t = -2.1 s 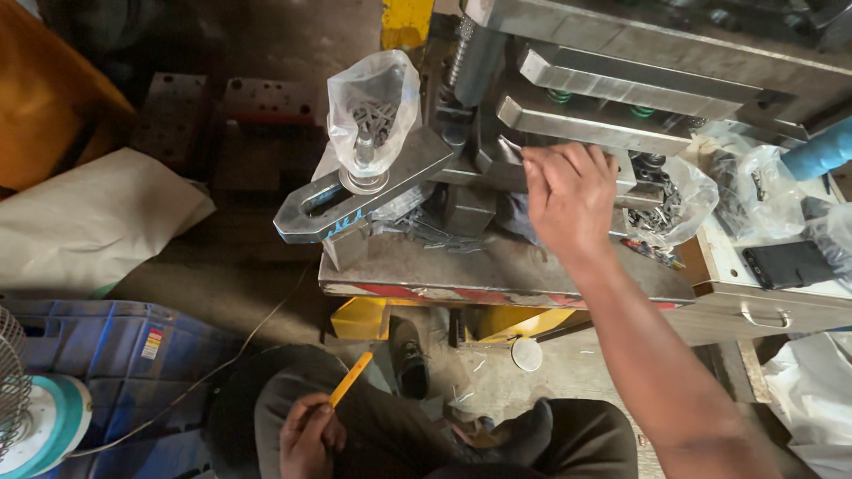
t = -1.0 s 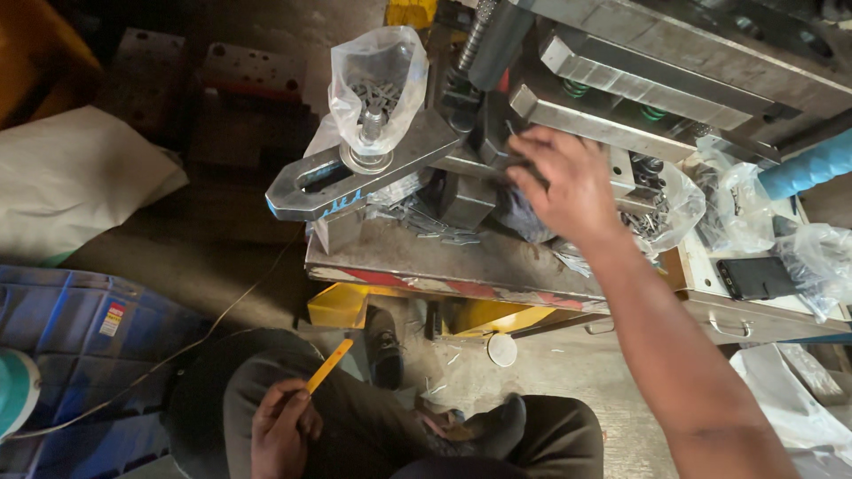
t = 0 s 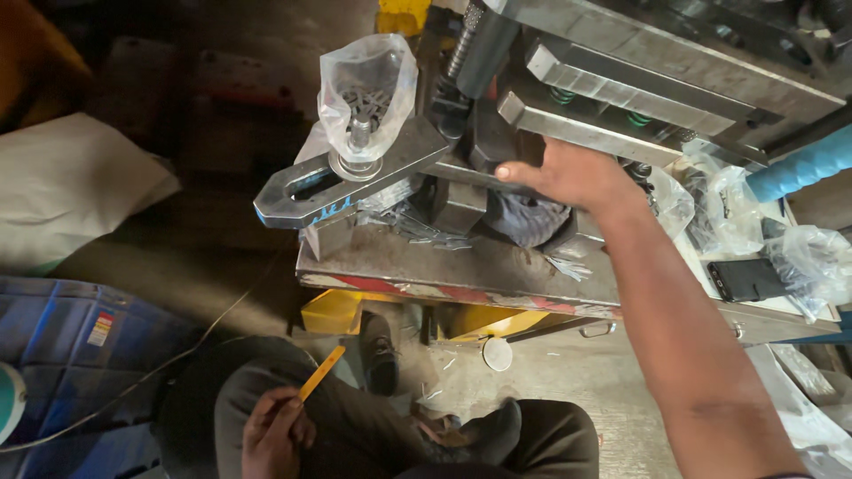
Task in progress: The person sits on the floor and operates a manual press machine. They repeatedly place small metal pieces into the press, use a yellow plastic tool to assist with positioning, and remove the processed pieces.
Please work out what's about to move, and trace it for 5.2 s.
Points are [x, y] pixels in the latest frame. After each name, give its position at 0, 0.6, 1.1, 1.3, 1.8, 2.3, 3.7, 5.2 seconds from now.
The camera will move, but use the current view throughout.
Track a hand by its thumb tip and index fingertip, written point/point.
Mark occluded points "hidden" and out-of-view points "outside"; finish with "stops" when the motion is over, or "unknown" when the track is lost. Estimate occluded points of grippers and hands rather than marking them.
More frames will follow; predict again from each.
right hand: [499, 176]/[526, 110] [497, 186]/[528, 104] [481, 268]/[489, 247] [479, 259]/[485, 237] [498, 268]/[502, 256] [439, 297]/[456, 270] [527, 154]/[546, 124] [520, 178]/[559, 104]

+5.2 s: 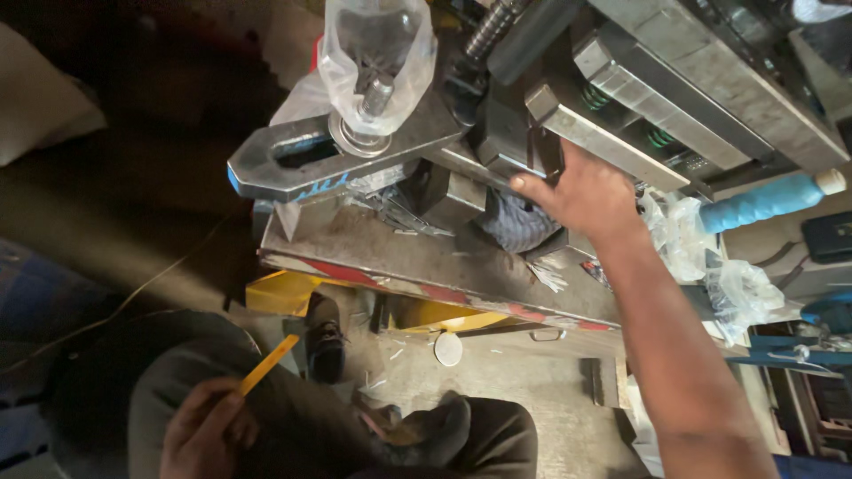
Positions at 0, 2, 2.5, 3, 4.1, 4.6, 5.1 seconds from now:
yellow plastic stick tool: [266, 366] hidden hidden [371, 361] [550, 173] [529, 164] [557, 199]

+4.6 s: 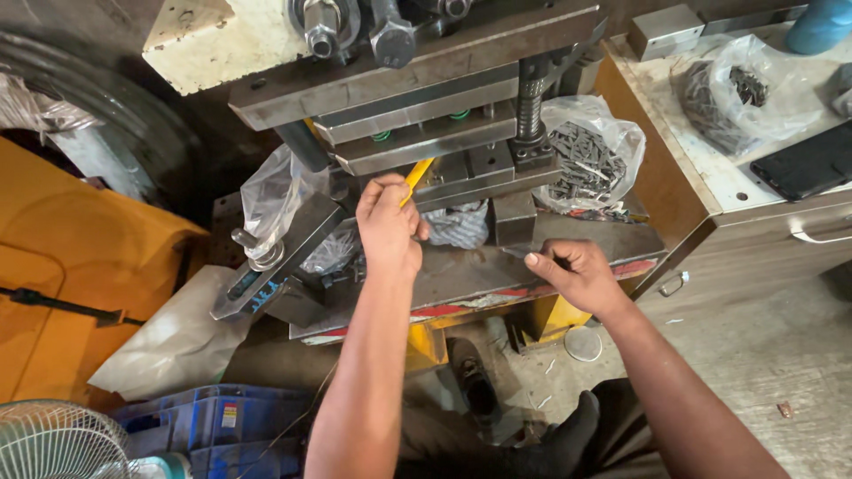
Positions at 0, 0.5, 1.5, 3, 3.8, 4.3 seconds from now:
yellow plastic stick tool: [414, 180] [434, 193] [437, 400] stops
left hand: [402, 187]/[401, 182] [415, 221]/[416, 216] [419, 414]/[421, 410] [423, 414]/[426, 408] stops
right hand: [530, 260]/[551, 275] [533, 260]/[541, 271] [433, 204]/[456, 133] [544, 197]/[543, 180] [480, 173]/[477, 168] [454, 206]/[470, 151]

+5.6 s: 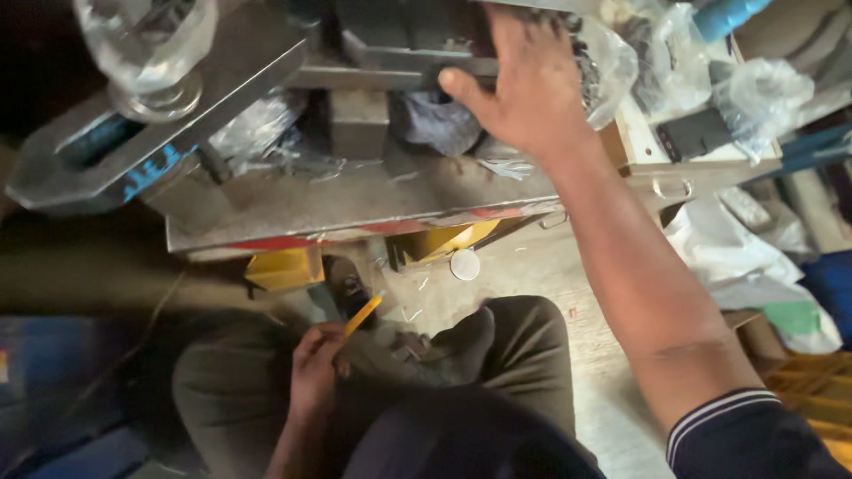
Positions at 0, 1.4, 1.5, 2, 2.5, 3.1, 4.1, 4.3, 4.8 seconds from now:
yellow plastic stick tool: [359, 317] [370, 290] [367, 295] [377, 298] [375, 297] [376, 297] [377, 293] [381, 291] [364, 300]
left hand: [340, 338]/[344, 334] [362, 281]/[365, 279] [345, 291]/[349, 288] [357, 302]/[360, 299] [359, 300]/[362, 297] [366, 299]/[368, 293] [363, 298]/[365, 292] [369, 294]/[370, 288] [346, 306]/[350, 307]
right hand: [457, 78]/[494, 3] [495, 175]/[494, 152] [484, 177]/[493, 162] [515, 170]/[519, 159] [689, 34]/[644, 44] outside outside outside [658, 83]/[660, 70]

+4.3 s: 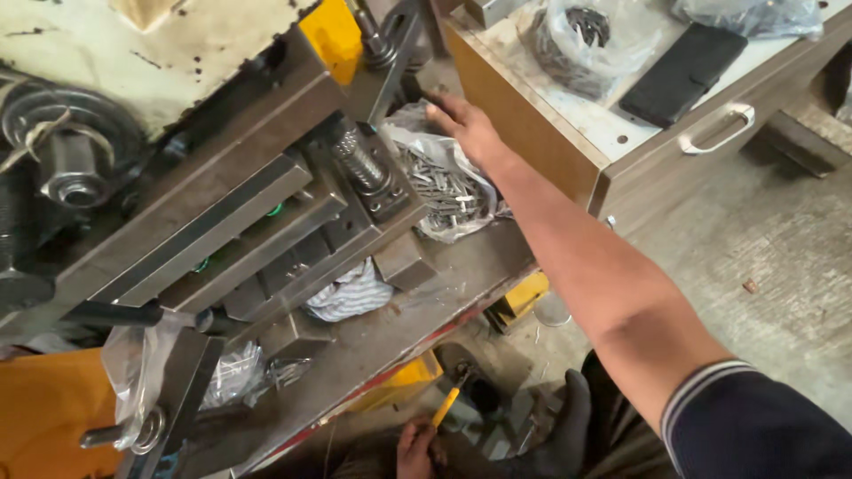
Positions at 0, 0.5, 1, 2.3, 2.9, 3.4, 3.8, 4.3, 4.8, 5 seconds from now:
yellow plastic stick tool: [445, 407] [429, 426] [438, 421] [443, 419] [444, 412] [437, 413] [437, 408] [431, 412] stops
small metal strip: hidden hidden hidden [408, 311] [364, 264] hidden hidden hidden hidden hidden
left hand: [433, 416]/[433, 408] [413, 441]/[419, 438] [429, 441]/[431, 434] [436, 438]/[438, 434] [438, 430]/[442, 424] [434, 430]/[434, 422] [434, 431]/[436, 426] [431, 434]/[432, 431] stops
right hand: [410, 94]/[410, 73] [509, 142]/[512, 120] [454, 332]/[451, 324] [423, 311]/[428, 305] [398, 285]/[387, 272] [312, 263]/[292, 207] [306, 277]/[290, 213] [289, 252]/[297, 191] [303, 259]/[293, 195] [298, 258]/[285, 205]

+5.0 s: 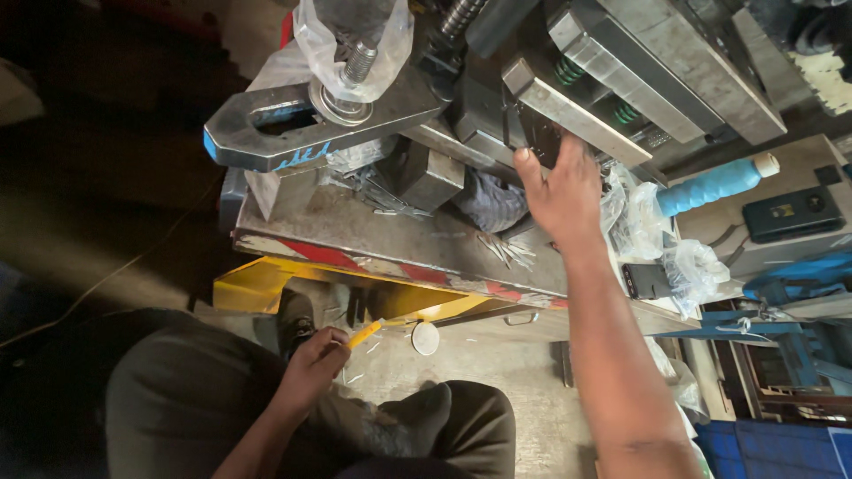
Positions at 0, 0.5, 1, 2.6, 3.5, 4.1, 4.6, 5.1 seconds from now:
yellow plastic stick tool: [363, 334] [363, 335] [363, 336] [350, 357] hidden hidden [251, 438] [354, 361]
right hand: [521, 152]/[559, 119] [520, 149]/[562, 116] [504, 167]/[567, 124] [391, 421]/[390, 394] [375, 416]/[377, 398] [377, 421]/[377, 401] [387, 389]/[384, 377] [385, 387]/[385, 379]

